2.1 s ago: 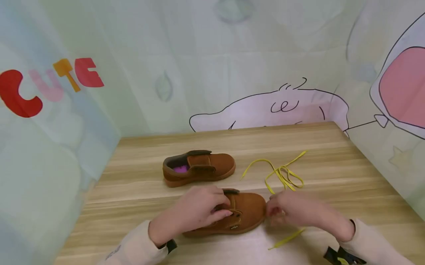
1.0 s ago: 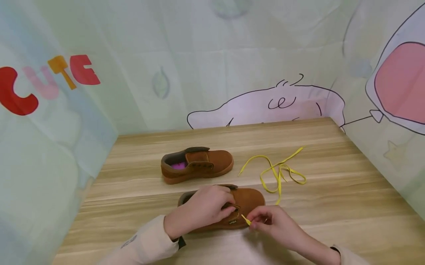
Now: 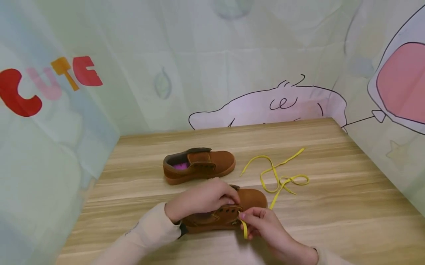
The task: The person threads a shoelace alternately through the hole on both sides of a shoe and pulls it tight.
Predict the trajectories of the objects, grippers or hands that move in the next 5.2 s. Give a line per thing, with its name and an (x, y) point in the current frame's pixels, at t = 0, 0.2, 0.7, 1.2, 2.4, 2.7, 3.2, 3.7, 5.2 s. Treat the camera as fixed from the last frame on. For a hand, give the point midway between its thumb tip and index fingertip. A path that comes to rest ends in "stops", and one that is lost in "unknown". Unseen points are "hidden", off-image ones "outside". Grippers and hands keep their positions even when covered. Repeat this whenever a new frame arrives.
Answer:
yellow shoelace: (246, 230) (245, 229) (246, 226) (249, 224) (253, 219) (252, 219) (250, 218) (249, 217) (235, 192)
left hand: (228, 201) (227, 205) (226, 202) (226, 187) (222, 184) (223, 183) (223, 180) (227, 169) (221, 211)
right hand: (230, 216) (230, 215) (235, 208) (225, 197) (228, 194) (227, 192) (229, 191) (224, 174) (236, 99)

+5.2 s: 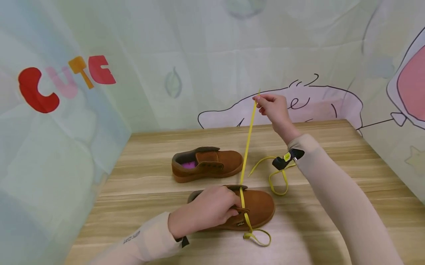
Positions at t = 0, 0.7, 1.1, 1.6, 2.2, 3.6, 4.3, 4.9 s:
yellow shoelace: (243, 193) (244, 198) (245, 200) (247, 199) (244, 189) (244, 208) (247, 222) (248, 225)
left hand: (229, 212) (229, 211) (230, 211) (237, 211) (241, 221) (227, 209) (226, 208) (223, 202)
right hand: (245, 99) (245, 92) (249, 108) (250, 107) (243, 113) (241, 164) (233, 208) (231, 209)

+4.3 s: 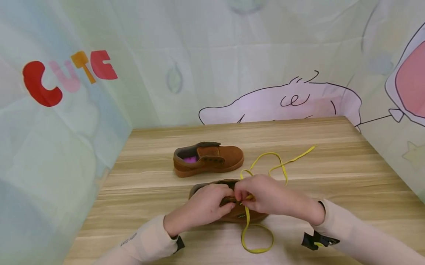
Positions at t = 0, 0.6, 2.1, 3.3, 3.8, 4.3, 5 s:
yellow shoelace: (248, 214) (248, 218) (247, 213) (245, 205) (244, 203) (244, 203) (245, 208)
left hand: (227, 201) (224, 195) (160, 188) (157, 200) (152, 198) (154, 198) (185, 200)
right hand: (234, 201) (232, 202) (231, 200) (235, 187) (234, 188) (237, 183) (234, 205)

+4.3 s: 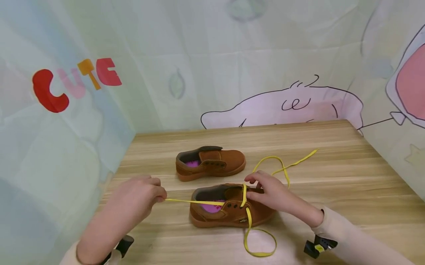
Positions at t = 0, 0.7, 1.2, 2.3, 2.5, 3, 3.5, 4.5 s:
yellow shoelace: (246, 206) (247, 211) (256, 205) (254, 191) (252, 189) (253, 188) (249, 194) (250, 192)
left hand: (156, 201) (187, 203) (205, 186) (225, 189) stops
right hand: (238, 186) (236, 208) (264, 201) (259, 118) (251, 115) (234, 133) (230, 167) (236, 161)

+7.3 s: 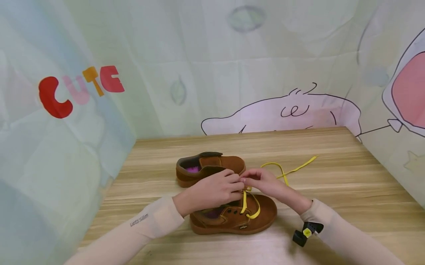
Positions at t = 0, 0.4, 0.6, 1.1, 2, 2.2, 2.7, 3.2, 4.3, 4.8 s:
yellow shoelace: (248, 200) (247, 200) (247, 200) (244, 199) (240, 197) (242, 197) (240, 199) (240, 199) (221, 215) (244, 212)
left hand: (230, 192) (223, 197) (224, 196) (200, 194) (163, 188) (159, 192) (151, 199) (144, 202) (211, 227) (213, 207)
right hand: (232, 180) (234, 175) (234, 175) (230, 181) (231, 183) (234, 188) (236, 193) (236, 196) (212, 208) (230, 212)

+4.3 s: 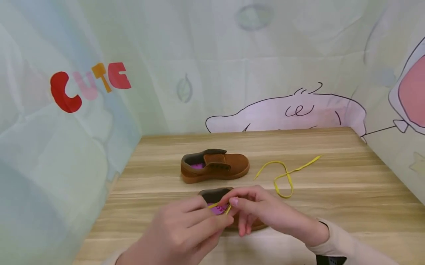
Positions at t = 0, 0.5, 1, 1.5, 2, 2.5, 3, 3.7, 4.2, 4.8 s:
yellow shoelace: (227, 209) (249, 208) (248, 202) (247, 192) (244, 198) (244, 195) (243, 198) (238, 199) stops
left hand: (219, 220) (219, 202) (232, 205) (232, 203) (231, 203) (226, 202) (225, 203) (199, 187) (179, 177) (168, 175)
right hand: (218, 203) (236, 207) (240, 201) (246, 175) (233, 197) (229, 204) (228, 205) (233, 194) (238, 198) (236, 199)

